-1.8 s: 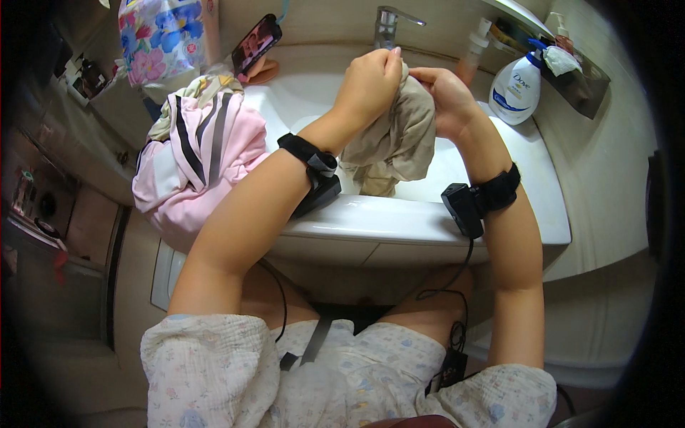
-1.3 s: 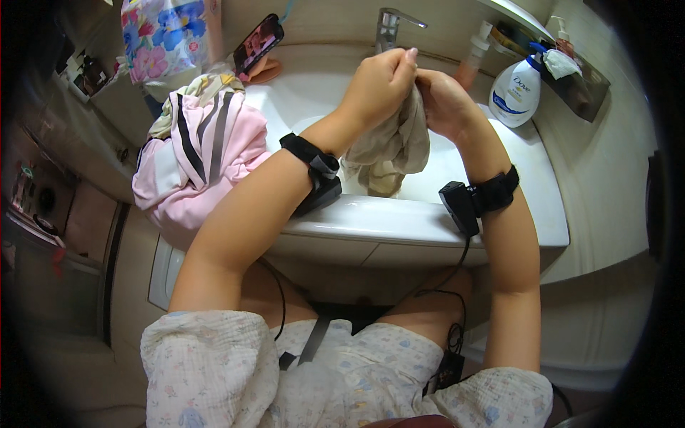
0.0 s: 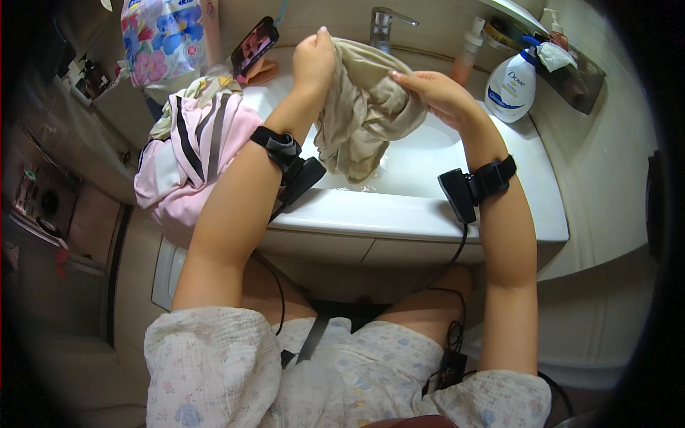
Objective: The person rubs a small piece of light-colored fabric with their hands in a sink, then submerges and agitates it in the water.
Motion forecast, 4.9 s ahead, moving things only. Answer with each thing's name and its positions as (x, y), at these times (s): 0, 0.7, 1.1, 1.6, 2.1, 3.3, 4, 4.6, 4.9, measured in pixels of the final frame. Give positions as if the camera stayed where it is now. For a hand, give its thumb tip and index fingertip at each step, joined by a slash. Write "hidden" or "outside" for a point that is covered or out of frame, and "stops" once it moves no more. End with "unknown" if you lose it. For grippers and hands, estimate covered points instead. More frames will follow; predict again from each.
beige cloth garment: (362, 105) (386, 125) (383, 128) (389, 131) (384, 135) (385, 133) (385, 129) (386, 135) (384, 127)
left hand: (321, 28)/(329, 48) (404, 55)/(388, 80) (397, 50)/(385, 70) (400, 53)/(388, 73) (403, 54)/(390, 73) (398, 49)/(390, 68) (389, 48)/(386, 68) (404, 52)/(398, 71) (383, 43)/(380, 63)
right hand: (391, 81)/(390, 93) (412, 54)/(395, 63) (401, 56)/(385, 62) (403, 54)/(388, 63) (400, 61)/(384, 69) (403, 54)/(384, 66) (402, 53)/(382, 65) (405, 55)/(386, 66) (402, 49)/(383, 61)

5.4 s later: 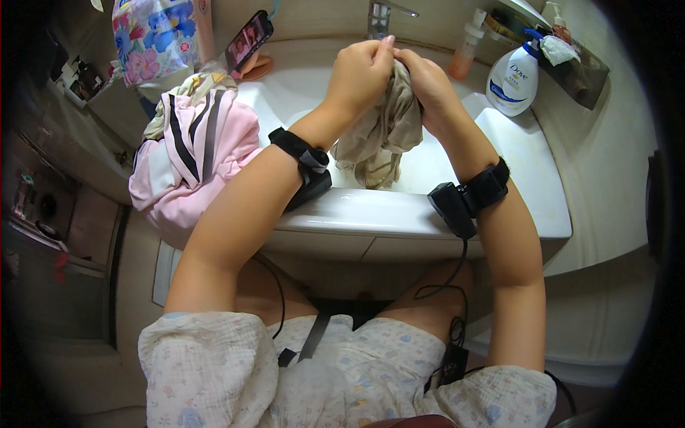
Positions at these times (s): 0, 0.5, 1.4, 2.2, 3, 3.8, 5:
left hand: (392, 40)/(386, 62) (407, 48)/(398, 68) (378, 36)/(377, 58) (383, 36)/(380, 58) (389, 41)/(386, 62) (395, 45)/(394, 68) (367, 41)/(371, 64)
right hand: (400, 49)/(381, 60) (404, 50)/(384, 64) (392, 48)/(373, 62) (393, 45)/(376, 57) (395, 51)/(377, 64) (397, 51)/(380, 64) (385, 48)/(367, 57)

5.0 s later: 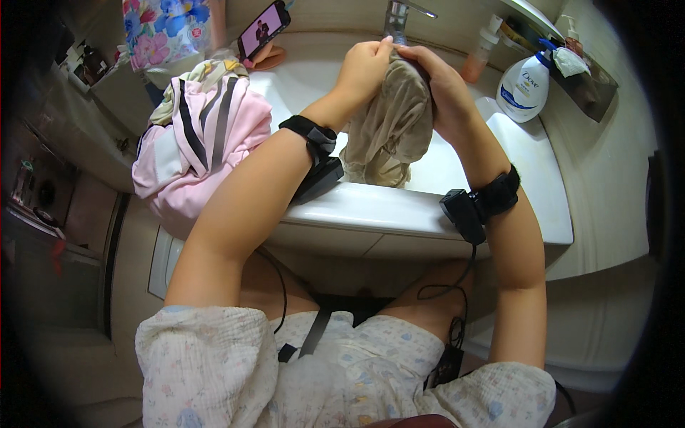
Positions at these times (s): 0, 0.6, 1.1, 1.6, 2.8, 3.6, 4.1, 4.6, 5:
beige cloth garment: (391, 121) (403, 115) (403, 114) (403, 113) (403, 115) (402, 117) (402, 117) (404, 132) (403, 134)
left hand: (387, 38)/(389, 62) (398, 45)/(391, 71) (403, 45)/(398, 70) (405, 45)/(398, 71) (409, 47)/(398, 72) (409, 48)/(400, 73) (409, 46)/(397, 71) (433, 47)/(422, 69) (434, 48)/(423, 72)
right hand: (408, 47)/(389, 55) (438, 47)/(428, 52) (439, 49)/(425, 54) (439, 49)/(425, 55) (438, 49)/(424, 56) (435, 50)/(421, 57) (432, 50)/(418, 57) (430, 48)/(411, 58) (428, 50)/(410, 59)

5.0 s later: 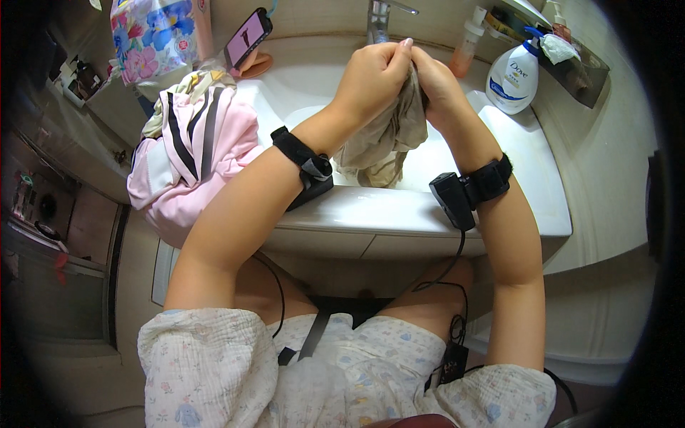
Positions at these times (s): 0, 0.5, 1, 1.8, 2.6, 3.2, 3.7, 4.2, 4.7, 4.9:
beige cloth garment: (387, 133) (388, 132) (387, 131) (382, 128) (378, 125) (376, 118) (380, 124) (388, 125) (383, 121) (385, 134)
left hand: (411, 44)/(403, 69) (411, 44)/(403, 67) (410, 42)/(400, 66) (408, 41)/(395, 62) (397, 36)/(385, 57) (380, 26)/(370, 49) (393, 35)/(382, 56) (410, 42)/(392, 63) (395, 34)/(383, 56) (424, 52)/(406, 66)
right hand: (408, 46)/(391, 57) (407, 46)/(391, 57) (406, 44)/(390, 55) (404, 47)/(385, 57) (402, 45)/(381, 55) (400, 36)/(378, 45) (402, 43)/(381, 54) (409, 41)/(389, 54) (405, 37)/(384, 49) (411, 41)/(390, 52)

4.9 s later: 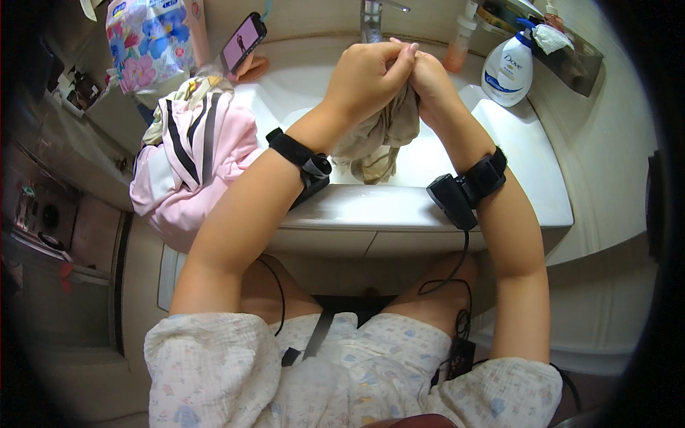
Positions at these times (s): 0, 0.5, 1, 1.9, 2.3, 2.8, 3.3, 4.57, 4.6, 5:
beige cloth garment: (381, 133) (378, 129) (379, 129) (375, 118) (378, 126) (377, 127) (373, 122) (378, 135) (378, 136) (373, 119)
left hand: (415, 49)/(399, 64) (406, 39)/(389, 58) (399, 36)/(385, 58) (367, 30)/(358, 56) (392, 40)/(387, 60) (399, 39)/(383, 61) (380, 28)/(371, 55) (409, 43)/(392, 59) (420, 50)/(401, 61) (375, 33)/(363, 52)

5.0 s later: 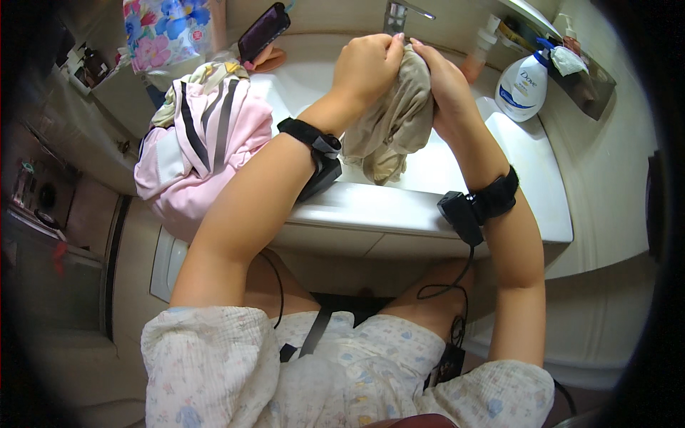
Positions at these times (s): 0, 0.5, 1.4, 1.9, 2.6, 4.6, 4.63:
left hand: (403, 37)/(389, 54) (437, 54)/(422, 66) (440, 59)/(422, 69) (428, 45)/(409, 60) (415, 35)/(398, 54) (429, 46)/(413, 61) (425, 44)/(411, 59)

